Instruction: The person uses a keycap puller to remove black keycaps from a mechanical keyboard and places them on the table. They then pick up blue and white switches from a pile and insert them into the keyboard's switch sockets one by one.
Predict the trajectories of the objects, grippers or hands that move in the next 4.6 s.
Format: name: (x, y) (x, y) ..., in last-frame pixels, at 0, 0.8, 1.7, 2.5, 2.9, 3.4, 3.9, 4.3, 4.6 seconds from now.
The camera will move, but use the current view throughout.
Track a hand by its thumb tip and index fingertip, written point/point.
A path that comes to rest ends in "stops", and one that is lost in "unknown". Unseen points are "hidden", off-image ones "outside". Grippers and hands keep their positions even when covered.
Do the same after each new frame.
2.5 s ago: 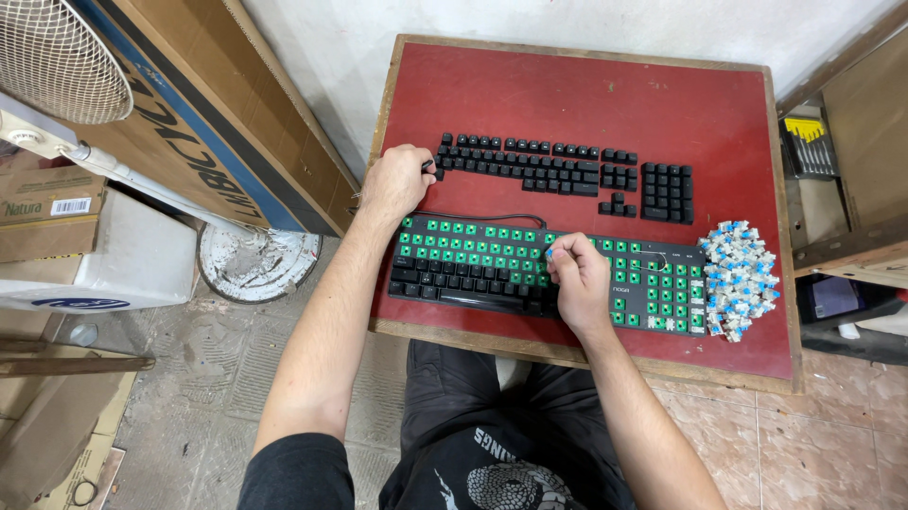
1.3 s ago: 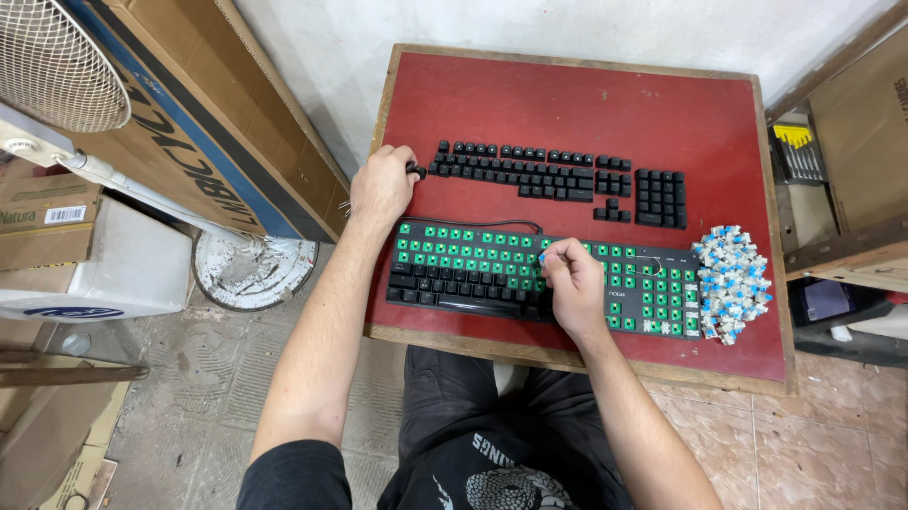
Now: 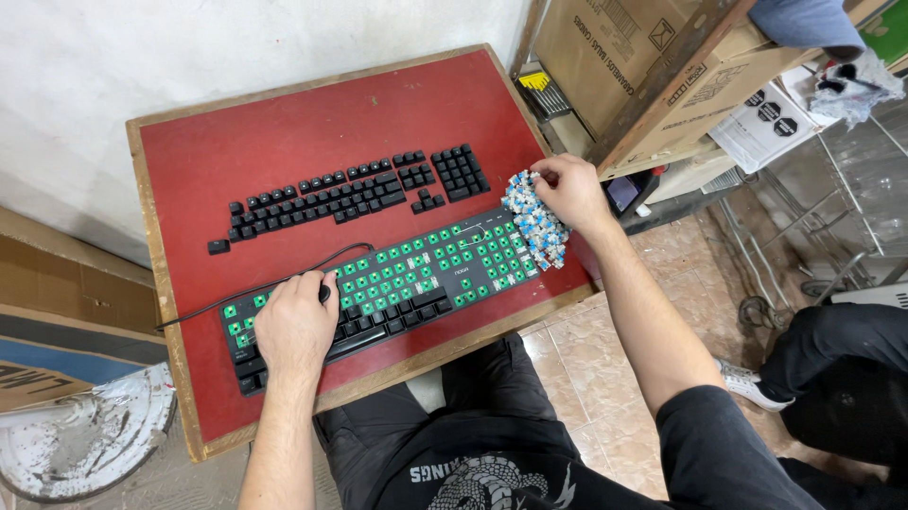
black-handled wire keycap puller: (324, 293) (180, 333) (196, 348) (189, 331) (267, 299) (277, 290) (248, 292) (227, 293) (216, 294)
wide black keycap: (245, 354) hidden hidden (239, 320) (336, 291) (342, 279) (352, 257) (279, 257) (249, 265)
left hand: (331, 276)/(320, 283) (137, 296)/(175, 315) (155, 325)/(189, 338) (119, 302)/(166, 321) (207, 270)/(235, 292) (218, 267)/(239, 292) (350, 272)/(344, 243) (276, 274)/(278, 253) (243, 278)/(245, 261)
right hand: (537, 180)/(535, 167) (360, 295)/(349, 295) (335, 291)/(334, 291) (330, 299)/(328, 288) (331, 311)/(323, 284) (344, 290)/(338, 274) (362, 257)/(351, 242) (416, 218)/(395, 219) (391, 251)/(384, 256)

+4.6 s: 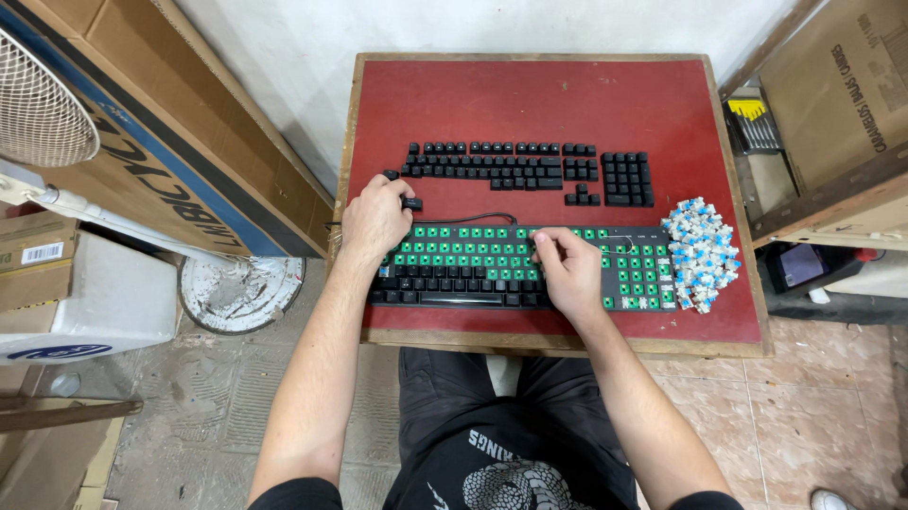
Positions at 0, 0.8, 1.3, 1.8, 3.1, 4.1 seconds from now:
black-handled wire keycap puller: (383, 218) (361, 213) (434, 184) (501, 230) (519, 212) (536, 224)
left hand: (404, 213)/(410, 200) (396, 201)/(401, 189) (445, 175)/(471, 178) (463, 209)/(481, 189) (473, 255)/(474, 222) (475, 245)/(478, 232)
right hand: (540, 234)/(531, 236) (530, 239)/(524, 246) (506, 236)/(504, 225) (487, 245)/(496, 236) (507, 214)/(509, 208) (538, 219)/(535, 213)

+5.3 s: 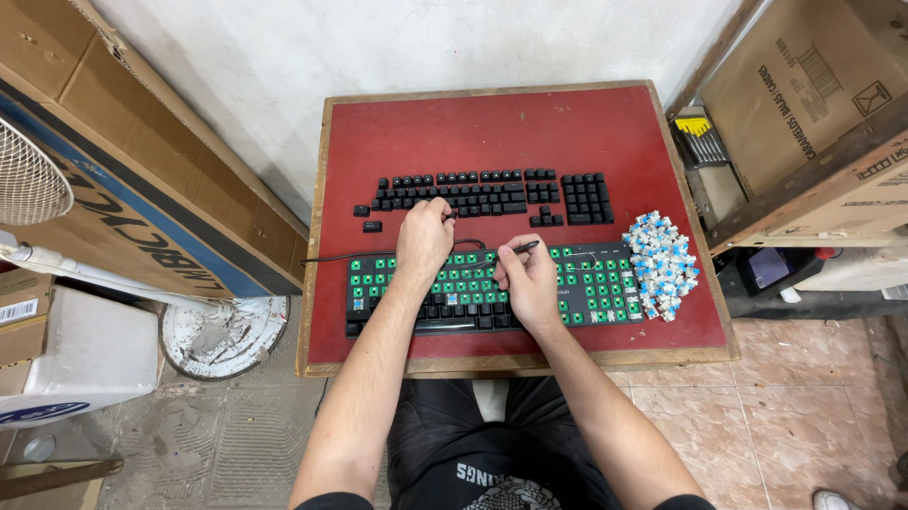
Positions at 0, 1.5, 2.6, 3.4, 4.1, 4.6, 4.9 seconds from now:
black-handled wire keycap puller: (518, 249) (507, 260) (442, 278) (463, 229) (472, 246) (507, 242) (507, 247)
small black keycap: (440, 299) (440, 299) hidden (433, 250) (418, 255) (415, 253) (417, 241)
left hand: (451, 223)/(447, 216) (432, 241)/(422, 241) (421, 249)/(410, 253) (419, 260)/(415, 243) (426, 264)/(428, 248) (422, 258)/(427, 244) (421, 251)/(417, 236)
right hand: (504, 247)/(504, 249) (495, 257)/(493, 258) (430, 291)/(434, 279) (453, 227)/(455, 223) (467, 249)/(463, 242) (514, 232)/(505, 234) (520, 236)/(511, 240)

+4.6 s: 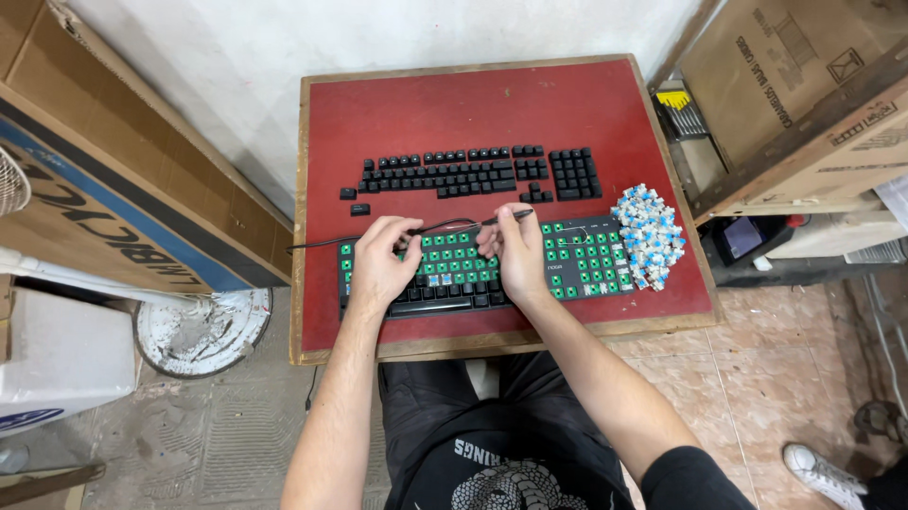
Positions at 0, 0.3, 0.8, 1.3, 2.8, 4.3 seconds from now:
black-handled wire keycap puller: (502, 218) (502, 224) (504, 223) (501, 222) (425, 189) (429, 190)
small black keycap: (409, 234) (410, 222) (424, 200) (428, 192) hidden (420, 192)
left hand: (417, 238)/(422, 223) (415, 231)/(410, 216) (429, 207)/(426, 197) (429, 200)/(425, 194) (410, 214)/(410, 219) (413, 215)/(409, 220)
right hand: (509, 208)/(500, 211) (515, 212)/(505, 216) (514, 212)/(506, 216) (513, 210)/(504, 215) (576, 253)/(577, 230) (458, 288)/(464, 274)

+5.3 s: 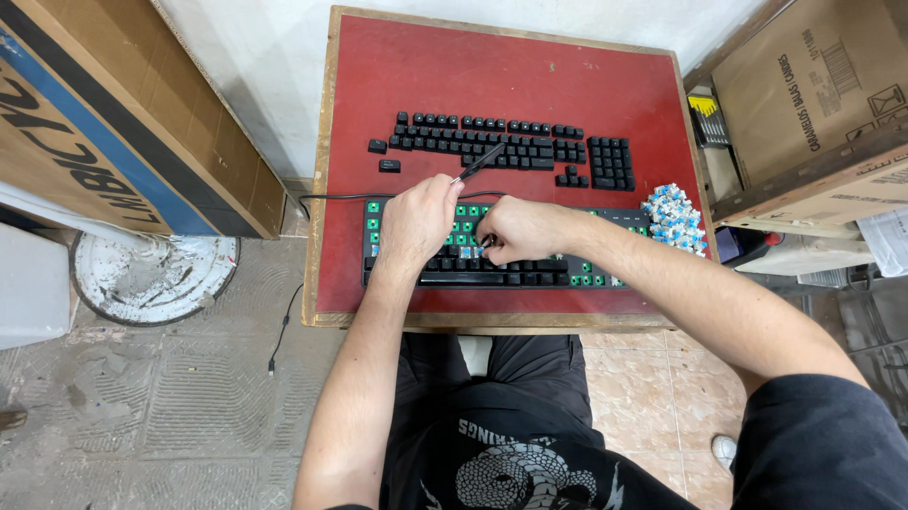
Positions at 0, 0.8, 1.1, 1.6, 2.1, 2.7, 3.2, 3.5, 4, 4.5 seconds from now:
small metal switch puller: (487, 242) (510, 223) (568, 225) (712, 221) (724, 221) (719, 221) (725, 206) (712, 200) (571, 219) (491, 232)
blue and white switch: (480, 252) (497, 231) (555, 229) (694, 224) (705, 223) (697, 224) hidden hidden hidden hidden
right hand: (490, 255)/(492, 248) (506, 233)/(508, 228) (563, 235)/(564, 227) (698, 228)/(696, 214) (709, 229)/(704, 209) (709, 229)/(700, 218) (716, 215)/(713, 199) (697, 216)/(698, 180) (571, 203)/(560, 207) (492, 233)/(499, 234)

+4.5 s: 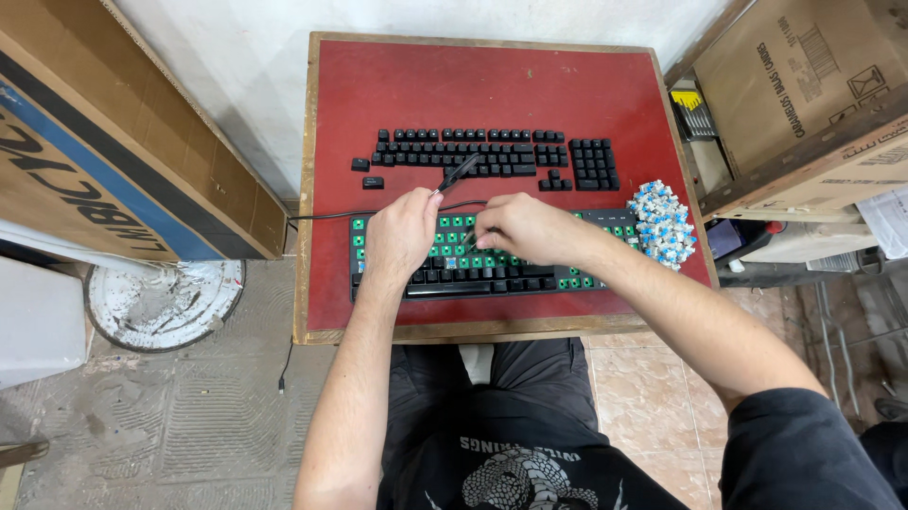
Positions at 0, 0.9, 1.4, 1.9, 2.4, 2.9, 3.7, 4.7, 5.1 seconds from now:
black-handled wire keycap puller: (458, 173) (457, 171) (456, 173) (456, 173) (458, 175) (458, 178) (456, 177) (469, 187) (480, 206)
small metal switch puller: (474, 241) hidden hidden hidden (487, 231) hidden hidden (593, 246) (593, 246)
blue and white switch: (451, 262) hidden hidden hidden (480, 238) (668, 207) (658, 198) hidden hidden
left hand: (439, 200)/(431, 203) (438, 197)/(426, 207) (436, 200)/(425, 210) (437, 201)/(425, 210) (439, 201)/(427, 210) (440, 203)/(432, 205) (438, 201)/(429, 206) (447, 209)/(446, 202) (420, 190)/(424, 209)
right hand: (475, 242)/(483, 242) (462, 274)/(477, 265) (465, 264)/(486, 264) (457, 270)/(477, 266) (495, 251)/(515, 247) (667, 206)/(693, 219) (660, 196)/(668, 212) (484, 212)/(483, 181) (479, 199)/(470, 218)

